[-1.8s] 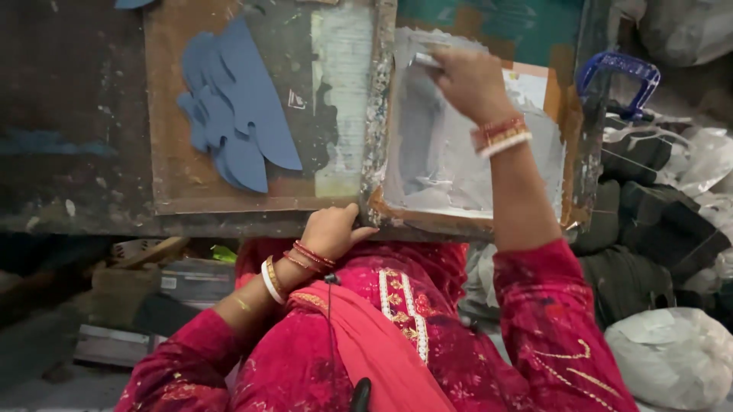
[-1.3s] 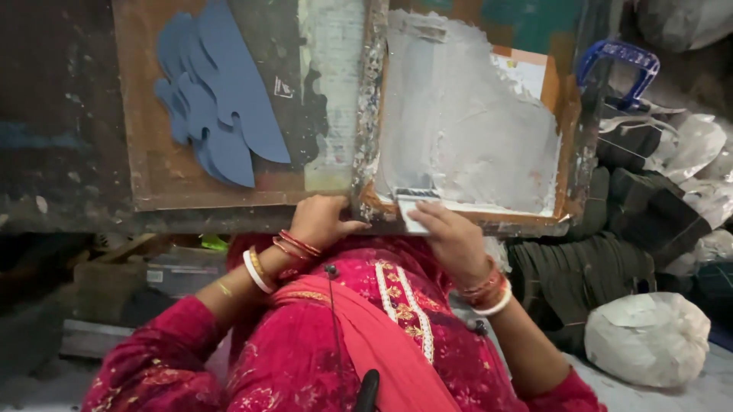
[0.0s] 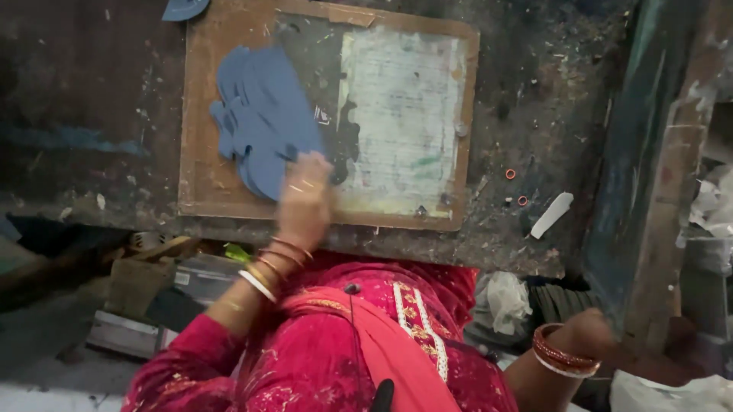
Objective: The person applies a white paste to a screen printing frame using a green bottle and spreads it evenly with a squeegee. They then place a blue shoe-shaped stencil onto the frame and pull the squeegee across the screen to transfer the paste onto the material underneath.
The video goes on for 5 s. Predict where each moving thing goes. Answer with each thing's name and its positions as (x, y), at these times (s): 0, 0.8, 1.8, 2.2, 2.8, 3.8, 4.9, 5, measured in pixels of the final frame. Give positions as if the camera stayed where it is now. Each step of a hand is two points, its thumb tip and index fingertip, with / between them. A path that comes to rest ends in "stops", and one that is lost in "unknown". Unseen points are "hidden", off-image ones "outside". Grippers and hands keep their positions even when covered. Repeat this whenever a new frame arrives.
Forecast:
wooden screen printing frame: (655, 172) (640, 193) (507, 127) (521, 124) (652, 146) (664, 196) (535, 140) (506, 132)
small squeegee: (704, 280) (693, 285) (430, 149) (486, 226) (690, 273) (715, 312) (493, 226) (470, 206)
blue shoe-shaped piece: (286, 109) (433, 121) hidden hidden (445, 103) hidden hidden hidden
blue shoe-shaped piece: hidden (262, 118) (262, 118) (262, 118) (262, 118) (375, 115) (431, 132) hidden
left hand: (332, 186)/(327, 162) (424, 208)/(438, 189) (380, 240)/(360, 230) (411, 261)/(401, 242) (417, 81)/(421, 62) (380, 186)/(380, 173) (406, 232)/(410, 229) (385, 215)/(373, 216)
right hand: (647, 338)/(707, 342) (666, 318)/(696, 332) (443, 164)/(431, 149) (492, 241)/(493, 226) (656, 312)/(724, 316) (662, 319)/(722, 359) (507, 237)/(513, 227) (499, 226)/(497, 211)

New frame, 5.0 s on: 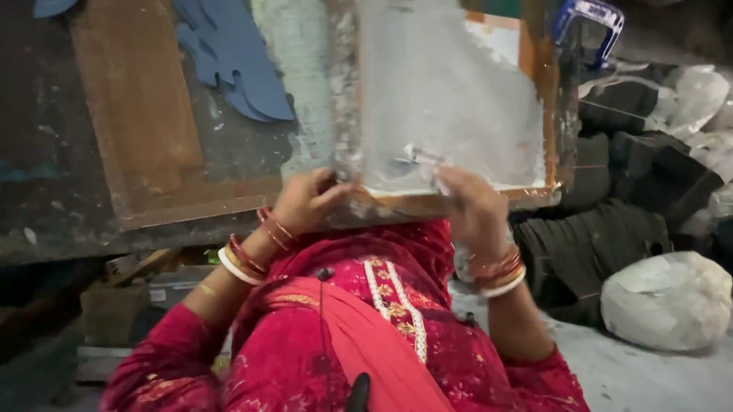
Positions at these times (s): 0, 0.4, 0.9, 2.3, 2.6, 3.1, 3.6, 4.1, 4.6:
wooden screen printing frame: (452, 80) (445, 76) (445, 76) (609, 80) (623, 106) (627, 102) (590, 111) (455, 74) (455, 74)
small squeegee: (426, 167) (389, 167) (380, 53) (672, 189) (683, 189) (702, 191) (649, 175) (390, 131) (389, 165)
blue shoe-shaped piece: (249, 55) (249, 55) (249, 55) (249, 55) (225, 44) (375, 12) (376, 85) hidden hidden
left hand: (347, 192)/(336, 195) (353, 213)/(326, 210) (353, 220)/(326, 214) (286, 83)/(253, 47) (300, 119)/(293, 109) (393, 106)/(404, 94) (379, 172)/(392, 161) (358, 224)/(333, 218) (355, 220)/(330, 217)
right hand: (459, 183)/(454, 167) (408, 160)/(405, 149) (394, 78)/(379, 62) (631, 250)/(677, 236) (631, 270)/(696, 264) (671, 230)/(722, 237) (628, 215)/(655, 223) (401, 117)/(402, 112) (403, 174)/(385, 162)

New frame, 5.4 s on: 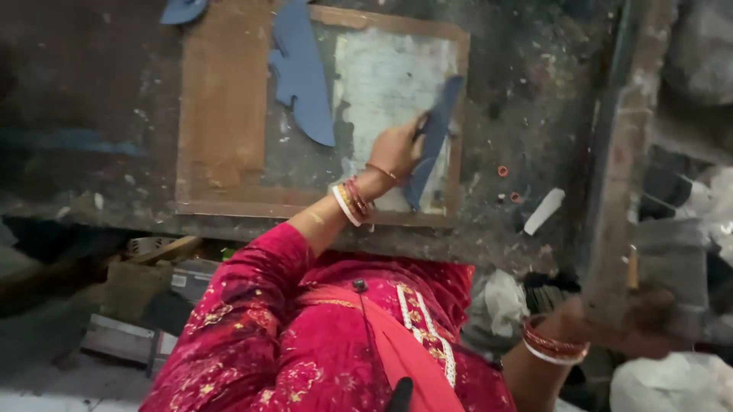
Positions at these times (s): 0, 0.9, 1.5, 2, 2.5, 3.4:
wooden screen printing frame: (628, 154) (631, 174) (614, 205) (573, 184) (489, 138) (489, 138)
small squeegee: (668, 269) (672, 270) (666, 281) (616, 241) (442, 169) (433, 129)
blue shoe-shaped piece: (304, 74) (324, 101) (427, 132) (432, 123) hidden hidden
left hand: (419, 125)/(418, 105) (351, 179)/(353, 170) (411, 208)/(427, 193) (416, 206)/(431, 192) (383, 245)/(369, 233) (379, 246)/(356, 238)
right hand: (655, 296)/(678, 298) (667, 307)/(672, 312) (652, 316)/(669, 316) (615, 270)/(632, 276) (459, 181)/(452, 169) (440, 137)/(441, 126)

